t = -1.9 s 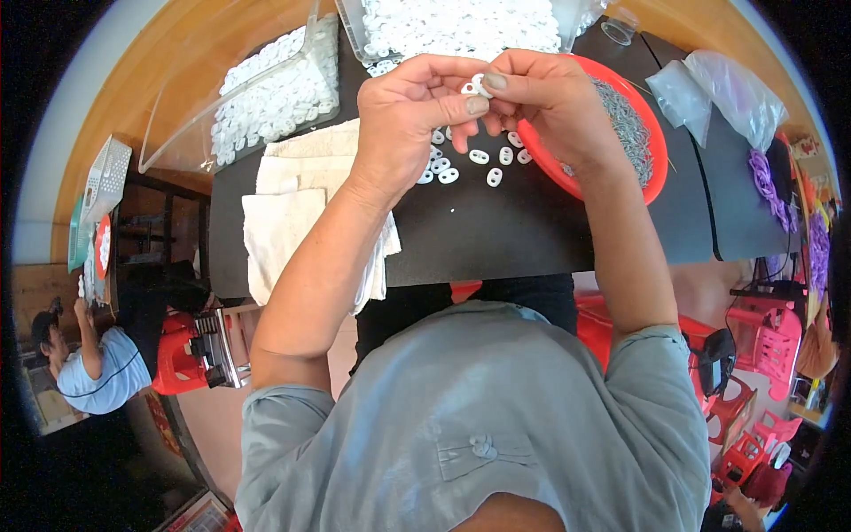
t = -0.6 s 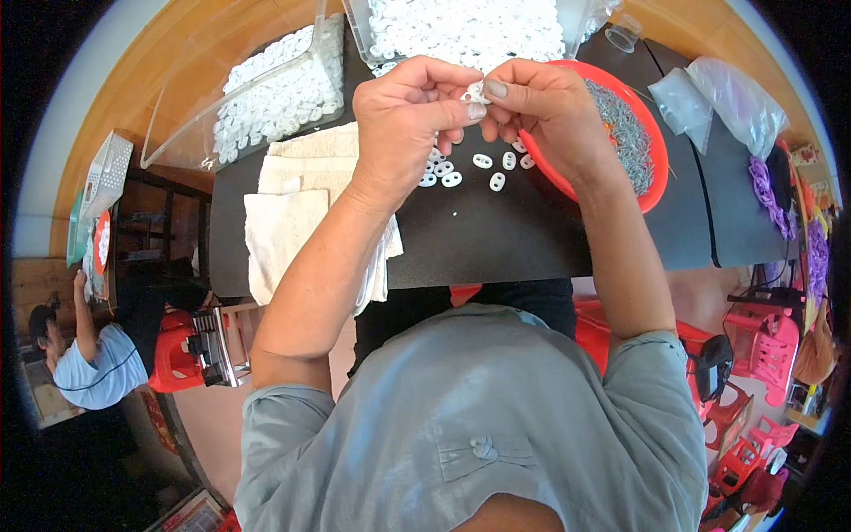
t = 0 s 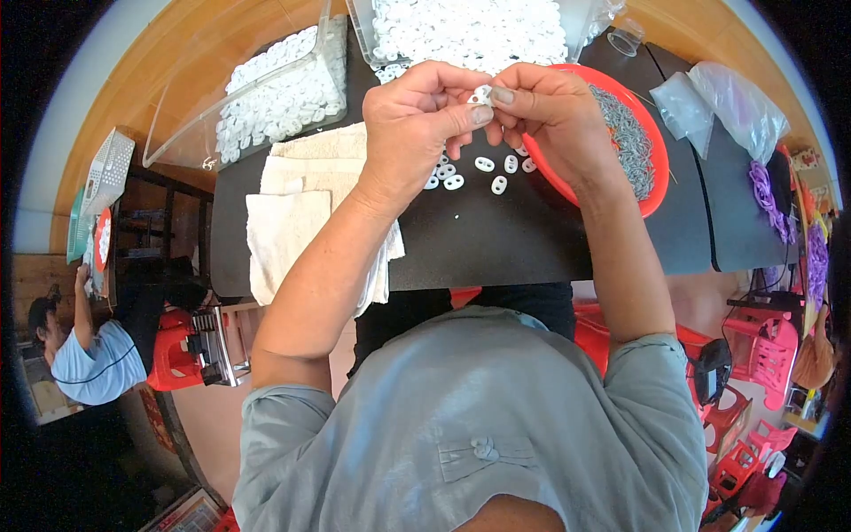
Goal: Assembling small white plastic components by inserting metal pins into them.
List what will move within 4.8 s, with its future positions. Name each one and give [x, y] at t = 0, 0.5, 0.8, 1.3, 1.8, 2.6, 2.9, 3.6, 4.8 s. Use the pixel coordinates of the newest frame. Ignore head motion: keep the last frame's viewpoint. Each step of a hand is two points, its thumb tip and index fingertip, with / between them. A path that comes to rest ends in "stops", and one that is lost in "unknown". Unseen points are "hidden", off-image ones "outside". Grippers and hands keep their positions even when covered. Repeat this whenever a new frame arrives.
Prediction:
left hand: [486, 109]/[485, 83] [479, 98]/[480, 77] [479, 104]/[479, 83] [494, 114]/[488, 84] [494, 119]/[486, 85] [488, 100]/[479, 100] [476, 96]/[479, 106] [469, 91]/[474, 100] [468, 96]/[471, 109]
right hand: [499, 89]/[490, 101] [499, 85]/[490, 98] [497, 87]/[486, 101] [504, 86]/[495, 101] [503, 85]/[489, 100] [505, 85]/[495, 92] [500, 87]/[488, 89] [516, 73]/[504, 79] [505, 89]/[500, 84]

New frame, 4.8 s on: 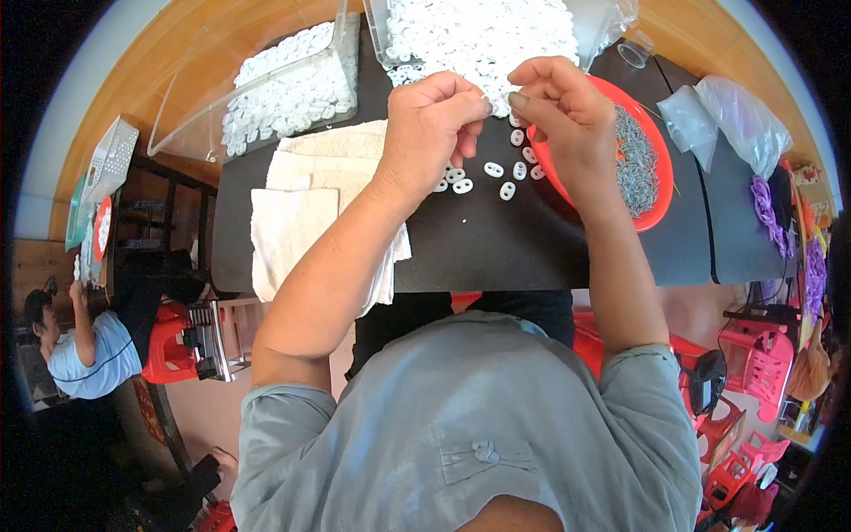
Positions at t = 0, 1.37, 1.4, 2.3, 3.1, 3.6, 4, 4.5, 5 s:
white oval plastic piece: [485, 100] [483, 101] [484, 97] [491, 91] [502, 83] [500, 93] [495, 103] [490, 108] hidden
left hand: [482, 102]/[484, 115] [482, 100]/[479, 112] [481, 97]/[479, 109] [482, 95]/[483, 107] [498, 97]/[491, 93] [511, 111]/[502, 80] [506, 121]/[498, 92] [512, 122]/[498, 100] [443, 59]/[437, 67]
right hand: [519, 96]/[514, 91] [494, 101]/[494, 104] [501, 95]/[499, 98] [507, 91]/[497, 74] [520, 78]/[505, 89] [516, 85]/[506, 104] [513, 92]/[503, 111] [508, 102]/[497, 118] [427, 12]/[439, 26]

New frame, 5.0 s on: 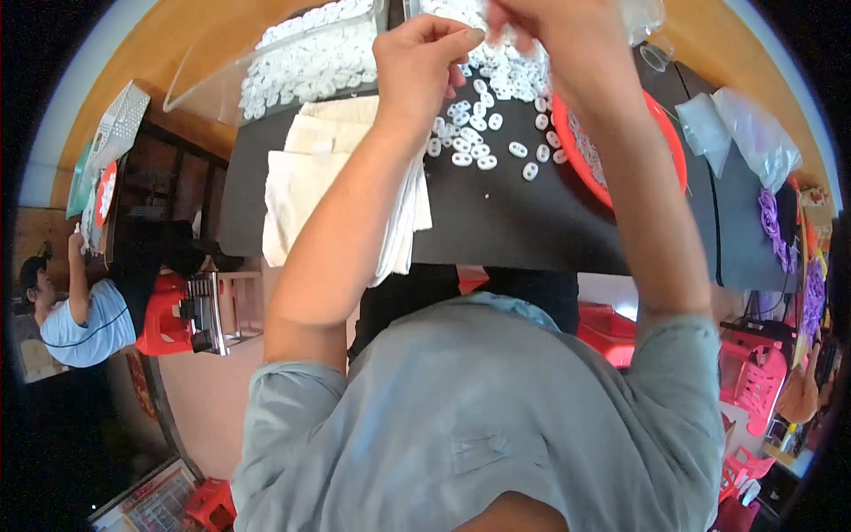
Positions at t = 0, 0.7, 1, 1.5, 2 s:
white oval plastic piece: hidden hidden hidden [501, 99] [508, 82]
small metal pin: hidden hidden hidden [575, 102] [515, 86]
left hand: [484, 40]/[476, 47] [457, 106]/[452, 100] [459, 114]/[451, 107] [495, 104]/[495, 102] [509, 89]/[511, 71]
right hand: outside/[487, 7] [614, 148]/[618, 130] [617, 136]/[621, 131] [580, 107]/[573, 101] [526, 90]/[519, 86]

